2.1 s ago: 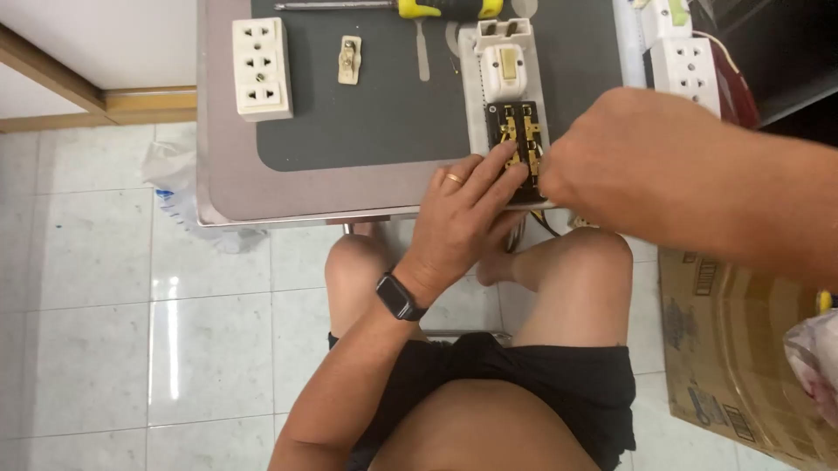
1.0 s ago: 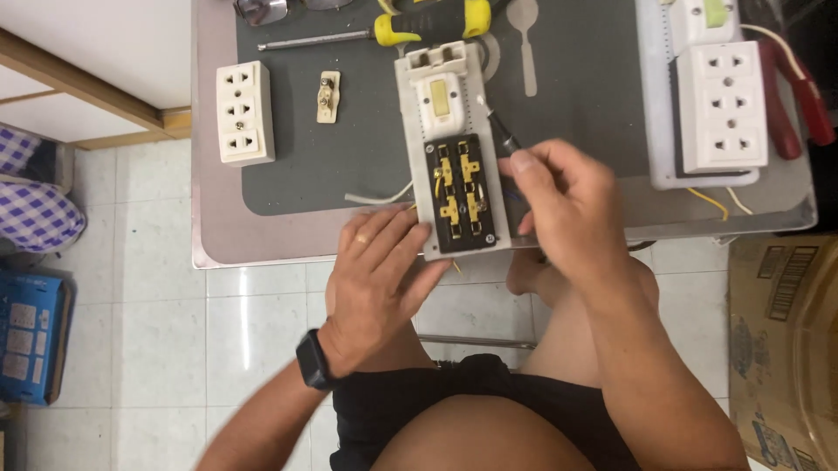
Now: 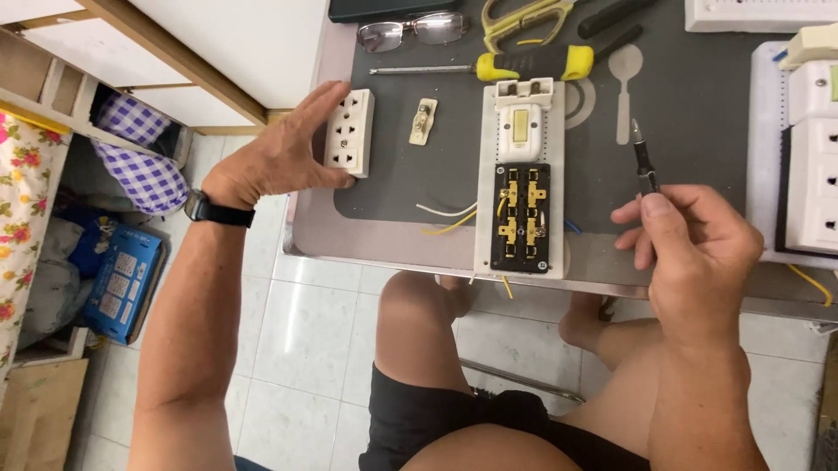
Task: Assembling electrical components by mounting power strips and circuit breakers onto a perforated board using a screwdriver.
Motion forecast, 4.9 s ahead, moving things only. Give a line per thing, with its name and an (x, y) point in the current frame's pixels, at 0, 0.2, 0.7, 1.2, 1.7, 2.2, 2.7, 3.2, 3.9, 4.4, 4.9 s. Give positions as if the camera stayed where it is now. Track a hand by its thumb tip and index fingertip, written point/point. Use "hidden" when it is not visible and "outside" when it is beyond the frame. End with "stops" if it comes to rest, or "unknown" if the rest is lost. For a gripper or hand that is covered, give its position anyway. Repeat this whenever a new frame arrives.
black precision screwdriver with blue cap: (647, 177) (648, 173) (638, 178) (642, 177) (640, 181) (640, 190) (664, 185) (719, 182) (610, 182) (570, 207) (556, 224)
white three-outlet socket cover: (348, 132) (345, 137) (357, 143) (475, 197) (512, 211) (522, 210) stops
left hand: (342, 185)/(347, 83) (344, 199)/(333, 90) (351, 193)/(346, 98) (479, 268)/(486, 153) (511, 282)/(532, 177) (523, 294)/(542, 178) (519, 277)/(535, 173) (513, 275)/(531, 178) (509, 281)/(523, 158) stops
right hand: (652, 198)/(638, 206) (654, 197)/(642, 202) (652, 197)/(636, 207) (657, 202)/(642, 200) (656, 205)/(638, 208) (661, 223)/(644, 189) (674, 204)/(731, 166) (750, 179)/(792, 183) (628, 149)/(643, 115) (585, 177)/(599, 145) (555, 194)/(572, 183)

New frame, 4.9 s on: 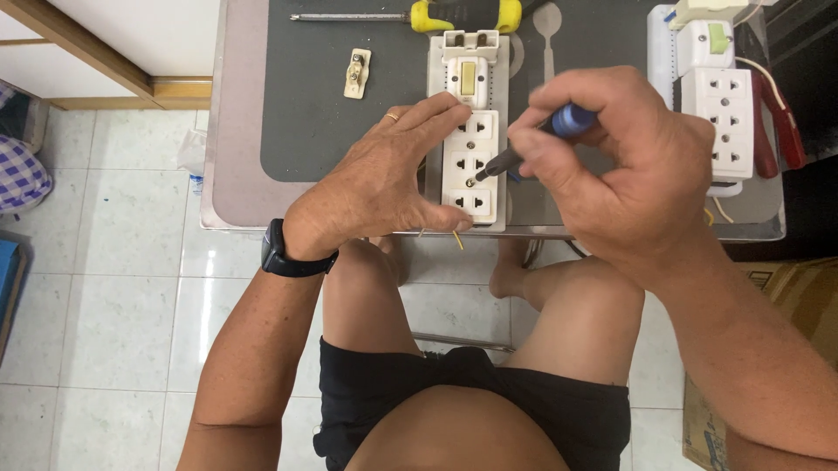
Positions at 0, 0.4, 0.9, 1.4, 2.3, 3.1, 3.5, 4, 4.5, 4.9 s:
black precision screwdriver with blue cap: (521, 150) (501, 155) (488, 143) (479, 176) (482, 166) (505, 142) (473, 172) (476, 170) stops
left hand: (462, 228)/(466, 109) (461, 227)/(464, 113) (461, 225)/(464, 110) (461, 225)/(461, 109) (457, 228)/(459, 112) (459, 224)/(459, 110) (461, 223)/(461, 109) (460, 226)/(462, 111) (461, 226)/(477, 123) (464, 228)/(472, 120)
right hand: (519, 120)/(537, 106) (504, 172)/(499, 136) (500, 151)/(509, 145) (515, 181)/(527, 187) (502, 177)/(471, 153) (480, 163)/(561, 115) (475, 167)/(556, 130) (457, 174)/(564, 142) (501, 176)/(537, 137) (498, 171)/(535, 125)

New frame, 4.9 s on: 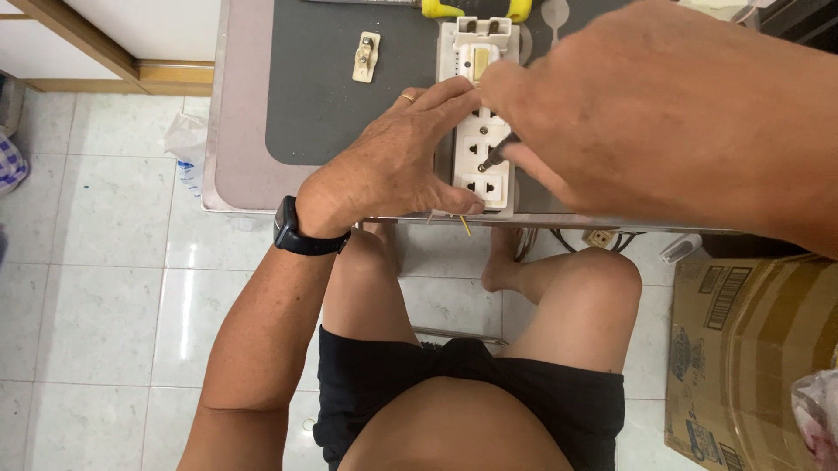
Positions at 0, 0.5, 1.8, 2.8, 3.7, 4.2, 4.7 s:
black precision screwdriver with blue cap: (503, 149) (493, 163) hidden (487, 162) (490, 136) (491, 121) (498, 119)
white three-outlet socket cover: (482, 150) (482, 153) (456, 167) (482, 153) stops
left hand: (478, 213)/(488, 106) (476, 214)/(484, 97) (479, 204)/(484, 128) (473, 215)/(495, 102) (476, 214)/(466, 97) stops
right hand: (520, 153)/(558, 108) (502, 149)/(596, 108) (542, 155)/(524, 179) (542, 115)/(569, 141) (540, 91)/(526, 125) (528, 81)/(581, 93) (496, 93)/(562, 77)

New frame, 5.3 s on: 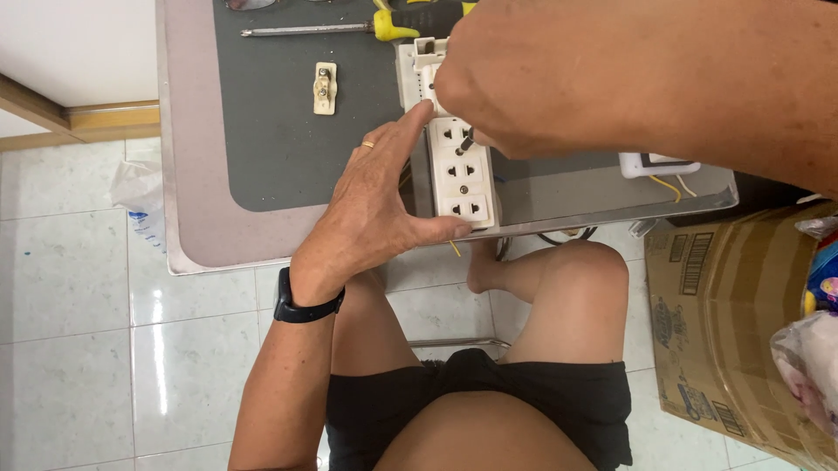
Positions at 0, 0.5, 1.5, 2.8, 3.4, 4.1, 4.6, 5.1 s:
black precision screwdriver with blue cap: (469, 139) (463, 145) (569, 104) (573, 120) (580, 123) stops
small cream fuse cover: (325, 88) (325, 88) (359, 84) (483, 22) (468, 29) stops
left hand: (465, 232)/(428, 108) (466, 231)/(428, 105) (349, 94)/(344, 89) (478, 40)/(490, 17) (462, 48)/(475, 25) (469, 46)/(480, 24) (458, 47)/(469, 25) (462, 48)/(474, 28)
right hand: (503, 92)/(530, 101) (501, 99)/(528, 110) (576, 117)/(577, 114) (589, 131)/(583, 133) stops

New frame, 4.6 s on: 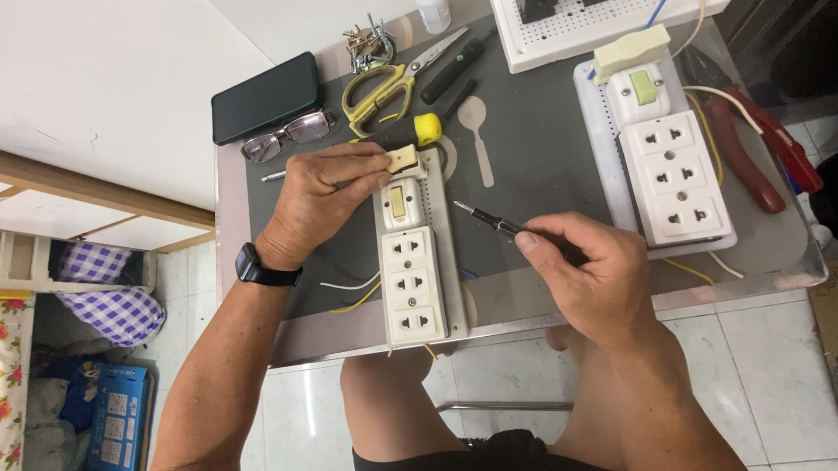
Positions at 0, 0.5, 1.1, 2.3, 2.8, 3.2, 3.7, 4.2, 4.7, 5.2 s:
black precision screwdriver with blue cap: (511, 230) (511, 233) (512, 232) (516, 230) (519, 222) (522, 221) (523, 231) (525, 225) (525, 225) (530, 218)
white three-outlet socket cover: (411, 284) (411, 284) (411, 284) (411, 284) (413, 267) (266, 278) (208, 303) (236, 262) (234, 277) (233, 293)
narrow gray mounting board with switch and socket base: (418, 247) (418, 247) (418, 247) (418, 247) (420, 239) (317, 230) (229, 280) (259, 266) (239, 276) (239, 276)
small cream fuse cover: (397, 160) (395, 162) (398, 161) (400, 158) (410, 152) (282, 134) (202, 207) (233, 203) (219, 208) (219, 208)
white perforated board with three circuit breakers: (602, 13) (602, 13) (602, 13) (602, 13) (602, 13) (602, 13) (602, 13) (602, 13) outside outside
left hand: (387, 176)/(391, 157) (390, 177)/(394, 160) (390, 177)/(394, 160) (370, 191)/(400, 166) (427, 294)/(387, 228) (250, 333)/(264, 261) (216, 322)/(182, 300) (274, 239)/(227, 208) (558, 16)/outside outside

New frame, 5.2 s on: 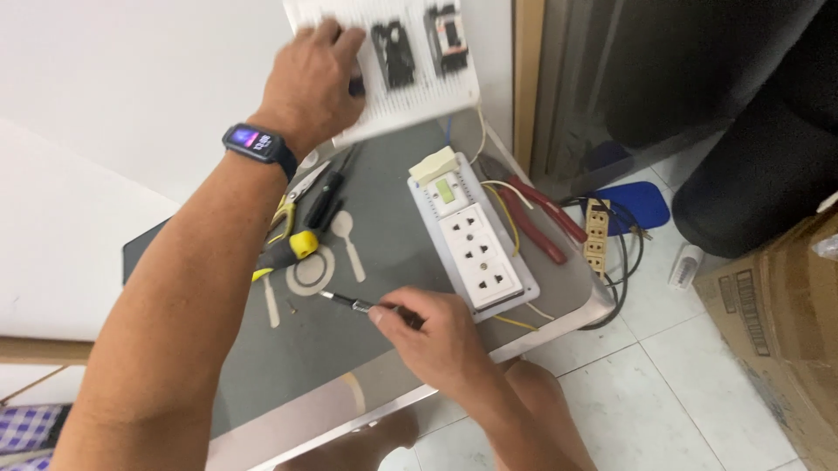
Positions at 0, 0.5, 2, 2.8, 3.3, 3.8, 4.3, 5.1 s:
black precision screwdriver with blue cap: (369, 307) (385, 286) (373, 306) (375, 295) (352, 357) (288, 402) (233, 388) (211, 431)
white perforated board with three circuit breakers: (390, 63) (148, 217) (265, 373) (280, 372) (275, 376) (267, 379) stops
left hand: (352, 87)/(359, 40) (58, 273)/outside (275, 417)/(197, 358) (278, 419)/(212, 354) (266, 413)/(214, 353) stops
right hand: (376, 313)/(379, 319) (388, 304)/(391, 283) (378, 318)/(376, 308) (391, 321)/(379, 293) (352, 351)/(362, 352) (286, 372)/(301, 401) (225, 386)/(190, 370) (161, 366)/(147, 360)

